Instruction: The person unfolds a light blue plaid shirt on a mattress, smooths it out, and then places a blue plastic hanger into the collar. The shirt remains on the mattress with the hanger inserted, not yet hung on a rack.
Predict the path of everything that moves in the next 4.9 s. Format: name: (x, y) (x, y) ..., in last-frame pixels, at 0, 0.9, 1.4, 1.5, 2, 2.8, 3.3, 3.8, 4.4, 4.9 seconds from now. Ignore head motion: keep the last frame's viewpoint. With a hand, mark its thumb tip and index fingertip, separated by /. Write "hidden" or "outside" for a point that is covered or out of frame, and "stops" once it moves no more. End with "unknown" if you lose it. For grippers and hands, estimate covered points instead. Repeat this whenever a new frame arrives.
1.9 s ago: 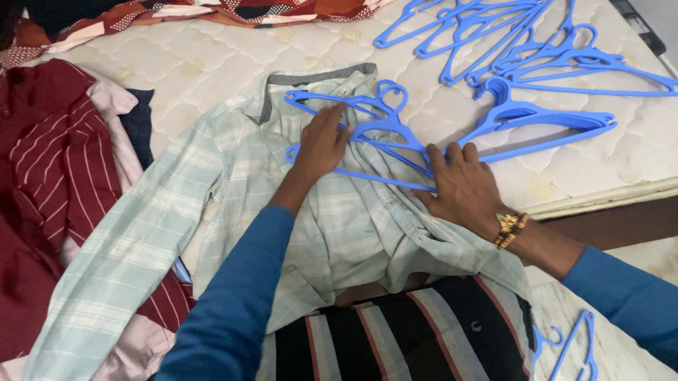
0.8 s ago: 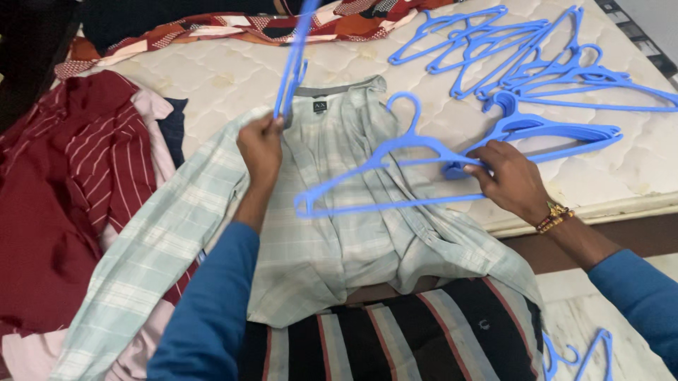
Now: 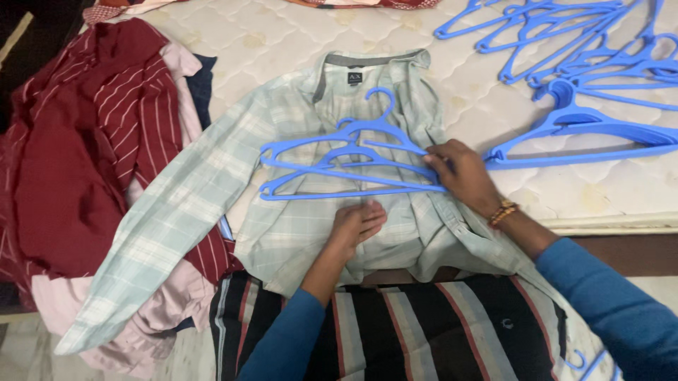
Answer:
blue plastic hanger: (358, 155) (348, 172) stops
blue plastic hanger: (644, 83) (644, 83) (644, 83) (644, 83) (644, 83) (644, 83) (644, 83) outside outside outside
left hand: (371, 204)/(377, 207) (309, 207)/(300, 167) (303, 208)/(294, 172) (303, 209)/(293, 173) (321, 207)/(298, 157) (437, 150)/(439, 91) (435, 154)/(434, 98) (435, 156)/(434, 98) (433, 156)/(433, 100) (442, 128)/(432, 92)
right hand: (430, 159)/(428, 152) (399, 164)/(401, 160) (405, 169)/(402, 162) (405, 170)/(402, 163) (414, 159)/(411, 151) (589, 91)/(591, 82) (665, 80)/(664, 69) (626, 103)/(630, 89) outside (614, 75)/(608, 61)

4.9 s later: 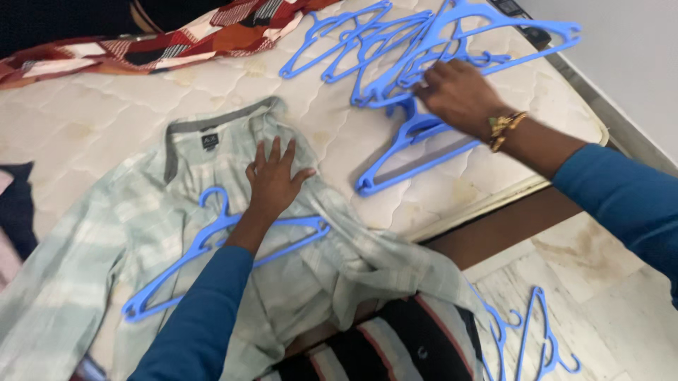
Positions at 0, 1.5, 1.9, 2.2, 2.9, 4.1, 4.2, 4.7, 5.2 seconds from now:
blue plastic hanger: (466, 48) (190, 253) (211, 249) (225, 253) (223, 255) (225, 251) (224, 250) (228, 251) (223, 258)
left hand: (313, 173)/(293, 142) (158, 327)/(135, 273) (180, 302)/(156, 264) (197, 297)/(175, 262) (185, 299)/(173, 262) (182, 301)/(153, 269) (181, 301)/(154, 270) (174, 302)/(155, 273) (204, 283)/(164, 241)
right hand: (431, 98)/(423, 87) (287, 237)/(261, 233) (299, 243)/(282, 236) (302, 249)/(291, 239) (301, 249)/(293, 231) (314, 245)/(303, 213) (313, 244)/(303, 213) (316, 243)/(303, 216) (314, 236)/(303, 201)

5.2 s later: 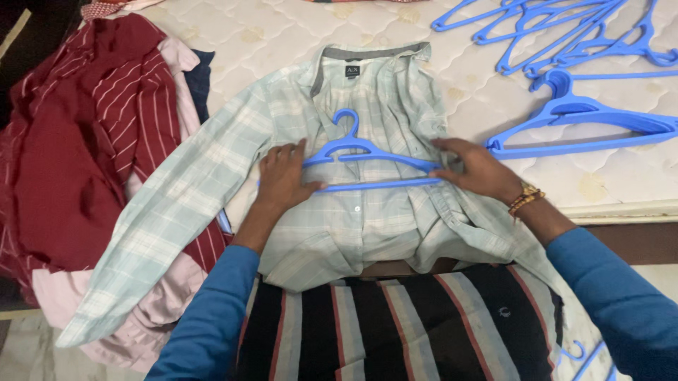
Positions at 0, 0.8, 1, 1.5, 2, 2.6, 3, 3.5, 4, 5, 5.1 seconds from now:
blue plastic hanger: (620, 59) (620, 59) (620, 59) (620, 59) (651, 44) (632, 24) (628, 37) (644, 22) (649, 8) (391, 23) (389, 60)
blue plastic hanger: (612, 40) (612, 40) (612, 40) (612, 40) (612, 40) (655, 18) (661, 17) outside outside outside outside
blue plastic hanger: (542, 37) (542, 37) (542, 37) (542, 37) (542, 37) (542, 37) (542, 35) (540, 49) (537, 53) (416, 56) (420, 61)
blue plastic hanger: (516, 20) (516, 20) (516, 20) (516, 20) (516, 20) (516, 20) (516, 20) (518, 22) (525, 33) (516, 51) (523, 50)
left hand: (322, 188)/(304, 141) (441, 144)/(443, 96) (438, 149)/(444, 93) (437, 152)/(444, 96) (439, 149)/(446, 95) (437, 152)/(443, 98) (437, 154)/(443, 100) (439, 151)/(445, 99) (441, 132)/(440, 96) (351, 91)/(340, 77) (310, 73)/(329, 73)
right hand: (435, 176)/(434, 141) (623, 67)/(628, 57) (650, 66)/(653, 54) (613, 91)/(610, 66) (618, 64)/(625, 56) (612, 30)/(613, 17) (607, 35)/(610, 19) (638, 16)/outside outside (409, 25)/outside (389, 60)/(376, 28)

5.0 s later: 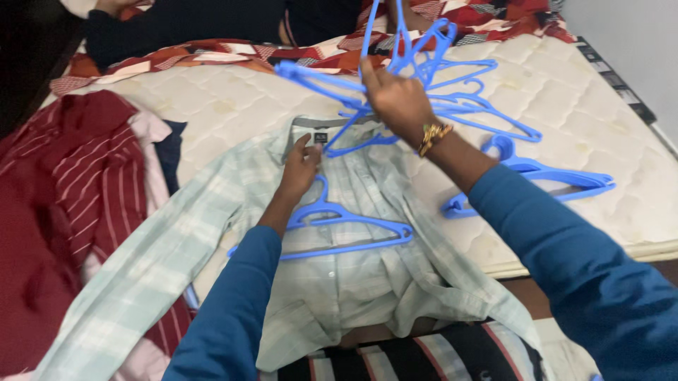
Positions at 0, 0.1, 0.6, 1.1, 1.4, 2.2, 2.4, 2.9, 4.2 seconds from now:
blue plastic hanger: (355, 91) (354, 122) (340, 181) (336, 189) (329, 189) (337, 150) stops
blue plastic hanger: (387, 34) (358, 52) (303, 141) (302, 142) (307, 135) (330, 119) (331, 151) (325, 209) (331, 222)
blue plastic hanger: (379, 119) (382, 124) (378, 145) (375, 145) (386, 134) stops
left hand: (321, 146)/(310, 132) (282, 132)/(300, 130) (264, 166)/(280, 151) (270, 199)/(265, 192) (276, 195)/(270, 191) (277, 153)/(268, 152) (238, 152)/(251, 152) (241, 203)/(244, 197) (275, 258)/(269, 220)
right hand: (371, 92)/(365, 61) (355, 121)/(342, 94) (327, 190)/(308, 172) (330, 203)/(335, 193) (352, 177)/(356, 173) (420, 158)/(410, 147) (421, 172)/(416, 165) (412, 205)/(404, 199) (389, 243)/(395, 214)

